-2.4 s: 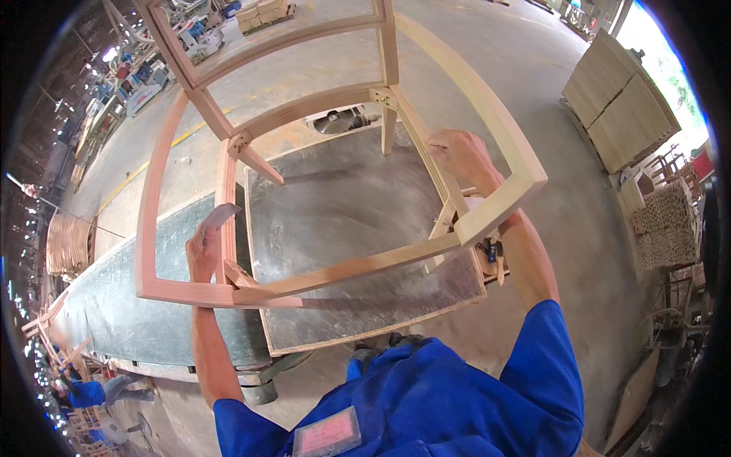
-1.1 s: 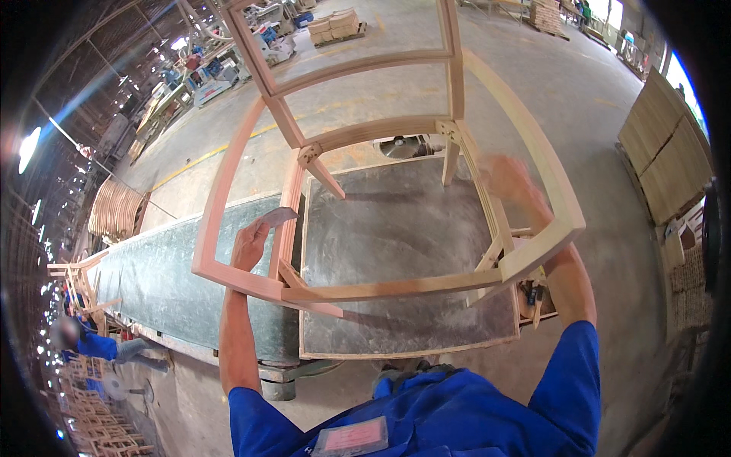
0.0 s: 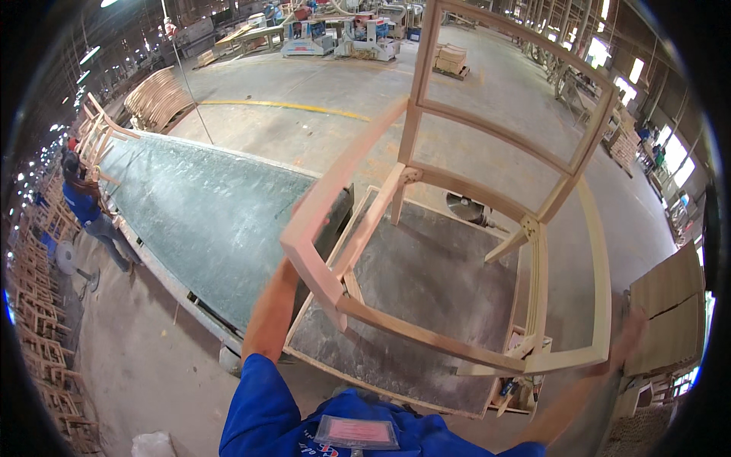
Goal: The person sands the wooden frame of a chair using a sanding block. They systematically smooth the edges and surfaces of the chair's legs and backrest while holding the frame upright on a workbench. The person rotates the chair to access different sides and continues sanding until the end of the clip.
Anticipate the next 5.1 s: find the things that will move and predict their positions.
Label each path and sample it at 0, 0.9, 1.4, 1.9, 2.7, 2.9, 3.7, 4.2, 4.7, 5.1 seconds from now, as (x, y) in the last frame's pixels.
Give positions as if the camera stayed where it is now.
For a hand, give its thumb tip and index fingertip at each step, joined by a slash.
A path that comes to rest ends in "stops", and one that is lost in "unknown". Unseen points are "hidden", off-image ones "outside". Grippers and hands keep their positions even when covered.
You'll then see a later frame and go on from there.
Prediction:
half-round piece of sandpaper: hidden hidden (411, 129) (349, 146) (194, 210) (218, 248) (479, 342) (382, 387) (456, 400) (479, 384)
wooden-handled wire brush: (506, 400) (506, 400) (506, 400) (506, 400) (506, 400) (506, 400) (506, 400) (506, 400) (513, 394) (494, 413)
left hand: (323, 192)/(328, 185) (412, 134)/(403, 118) (414, 143)/(414, 120) (401, 152)/(403, 139) (188, 226)/(184, 211) (207, 267)/(200, 240) (452, 364)/(472, 350) (365, 380)/(363, 372) (454, 392)/(453, 384) (462, 417)/(462, 407)
right hand: (641, 322)/(643, 315) (407, 314)/(417, 302) (408, 313)/(418, 304) (408, 310)/(417, 303) (385, 298)/(393, 295) (385, 314)/(389, 309) (455, 414)/(453, 411) (468, 400)/(469, 395) (495, 401)/(506, 394) (480, 431)/(476, 423)

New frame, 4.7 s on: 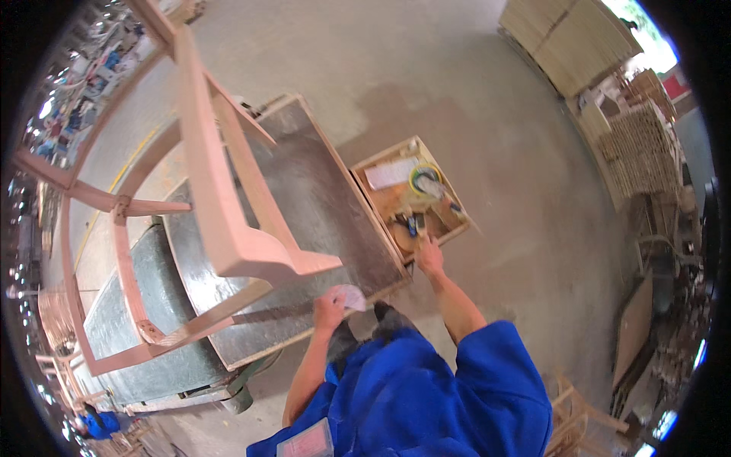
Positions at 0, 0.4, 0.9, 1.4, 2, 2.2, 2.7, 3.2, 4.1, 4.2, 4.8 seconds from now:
wooden chair frame: (171, 183) (171, 183) (171, 183) (171, 183) (142, 167) (148, 168) (153, 157) (162, 185) (160, 189) stops
half-round piece of sandpaper: (349, 298) (358, 260) stops
wooden-handled wire brush: (421, 232) (403, 278) (128, 437) (136, 358) (179, 131) (180, 220) (217, 261) (237, 322) (283, 293) (239, 266) (273, 304)
left hand: (345, 290)/(339, 281) (355, 321)/(352, 306) (183, 385)/(121, 323) (195, 296)/(187, 245) (210, 169)/(225, 123) (235, 238)/(256, 191) (238, 207)/(259, 160) (296, 276)/(288, 273) (301, 249)/(291, 248) (278, 223)/(265, 221) (301, 255)/(299, 257)
right hand: (416, 248)/(424, 231) (415, 299)/(408, 291) (270, 371)/(230, 362) (191, 49)/(192, 58) (197, 42)/(193, 100) (204, 37)/(200, 93) (213, 32)/(210, 85) (203, 34)/(202, 91) (195, 36)/(199, 79) (189, 39)/(200, 82) (195, 36)/(202, 86)

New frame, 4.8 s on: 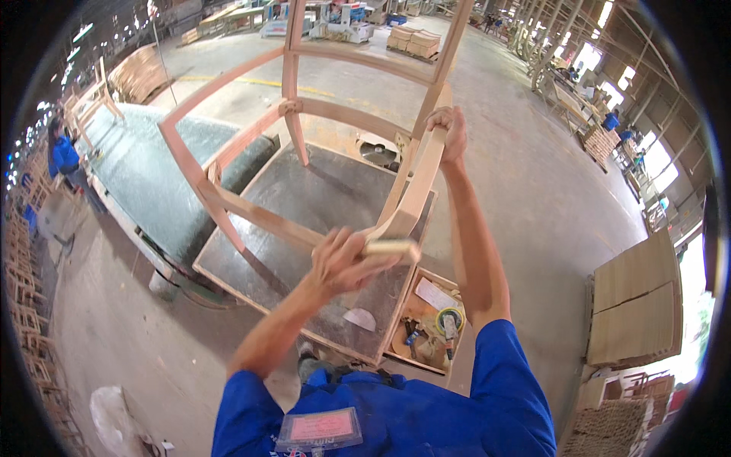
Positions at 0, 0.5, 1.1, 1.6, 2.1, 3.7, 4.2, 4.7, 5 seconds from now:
wooden chair frame: (326, 137) (324, 146) (311, 161) (305, 162) (300, 160) (330, 110) (310, 120) (287, 119) (301, 117)
wooden-handled wire brush: (388, 248) (414, 223) (364, 232) (389, 214) (413, 212) (425, 193) (422, 238) (429, 136) (434, 179)
left hand: (387, 258)/(393, 255) (395, 242)/(429, 240) (368, 244)/(373, 219) (381, 248)/(383, 223) (399, 241)/(396, 216) (393, 214)/(405, 185) (408, 222)/(426, 196) (423, 177)/(432, 157) (409, 201)/(422, 176)
right hand: (459, 104)/(430, 128) (464, 103)/(437, 126) (475, 107)/(443, 131) (480, 108)/(443, 131) (484, 114)/(449, 134) (477, 117)/(440, 135) (490, 122)/(452, 142) (484, 113)/(445, 133) (484, 117)/(443, 138)

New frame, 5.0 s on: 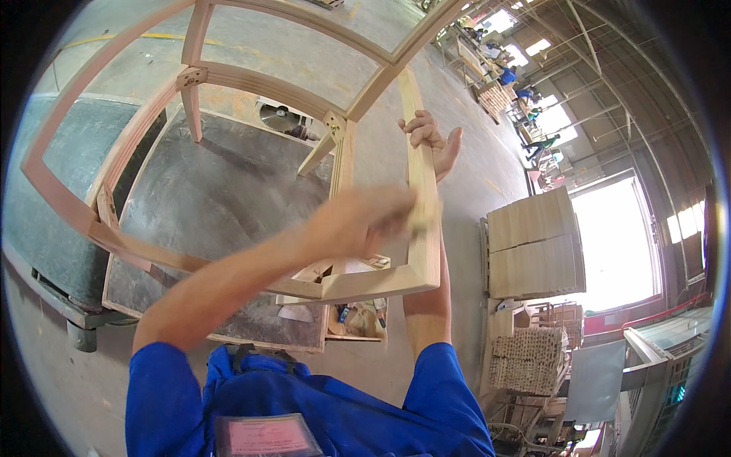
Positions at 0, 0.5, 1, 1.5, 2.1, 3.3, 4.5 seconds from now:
wooden chair frame: (251, 126) (243, 113) (343, 125) (351, 131) (340, 168) (354, 104) (344, 141)
wooden-handled wire brush: (423, 214) (416, 156) (364, 159) (326, 398) (410, 308) (414, 258) (384, 287)
left hand: (393, 236)/(407, 207) (400, 184)/(413, 155) (362, 145)/(361, 113) (356, 384)/(289, 374) (397, 353)/(421, 315) (420, 307)/(419, 273) (379, 332)/(391, 289)
right hand: (460, 130)/(409, 143) (459, 133)/(414, 140) (435, 115)/(394, 126) (404, 103)/(372, 116) (407, 114)/(372, 119) (371, 91)/(360, 92) (401, 88)/(372, 92)

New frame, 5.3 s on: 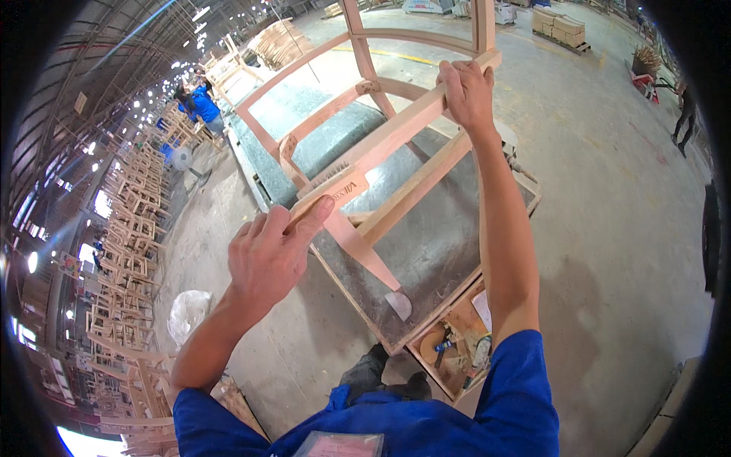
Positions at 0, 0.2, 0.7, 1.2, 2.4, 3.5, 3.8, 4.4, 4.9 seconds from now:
wooden chair frame: (371, 114) (394, 107) (420, 93) (404, 96) (405, 102) (375, 116) (386, 115) (376, 114) (372, 118)
wooden-handled wire brush: (329, 193) (354, 234) (325, 194) (328, 220) (440, 132) (346, 217) (355, 197) (320, 196) (332, 235)
left hand: (307, 244)/(338, 214) (323, 255)/(351, 237) (307, 233)/(323, 209) (297, 249)/(326, 230) (401, 140)/(429, 132) (314, 246)/(348, 224) (320, 229)/(354, 205) (338, 239)/(305, 210) (354, 236)/(324, 219)
right hand: (443, 66)/(444, 80) (447, 74)/(449, 75) (448, 61)/(444, 75) (451, 70)/(452, 76) (446, 66)/(440, 78) (456, 64)/(448, 77) (461, 62)/(457, 79) (473, 56)/(474, 79) (467, 47)/(473, 76)

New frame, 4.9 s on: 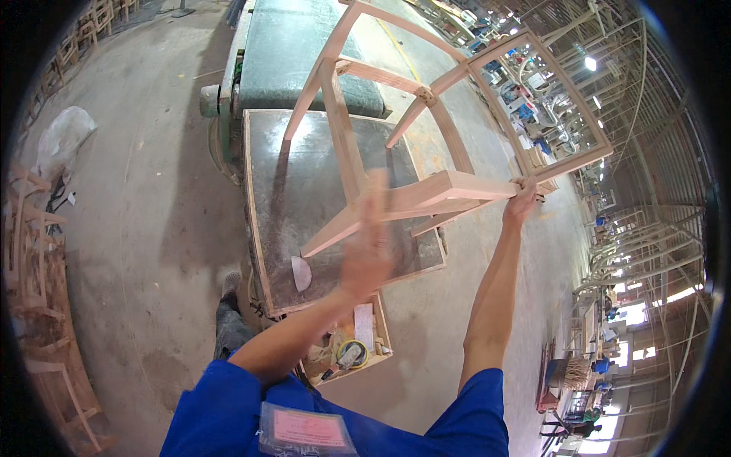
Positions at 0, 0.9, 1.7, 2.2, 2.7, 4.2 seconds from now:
wooden chair frame: (428, 131) (432, 126) (447, 123) (441, 119) (457, 131) (455, 89)
wooden-handled wire brush: (376, 203) (341, 212) (360, 163) (499, 185) (487, 162) (356, 136)
left hand: (398, 222)/(383, 185) (342, 237)/(336, 206) (342, 180)/(354, 153) (481, 179)/(498, 191) (461, 155)/(485, 149) (345, 136)/(363, 131)
right hand: (535, 176)/(516, 186) (501, 194)/(500, 184) (517, 201)/(498, 190) (538, 204)/(509, 189) (529, 198)/(511, 194) (477, 167)/(444, 193)

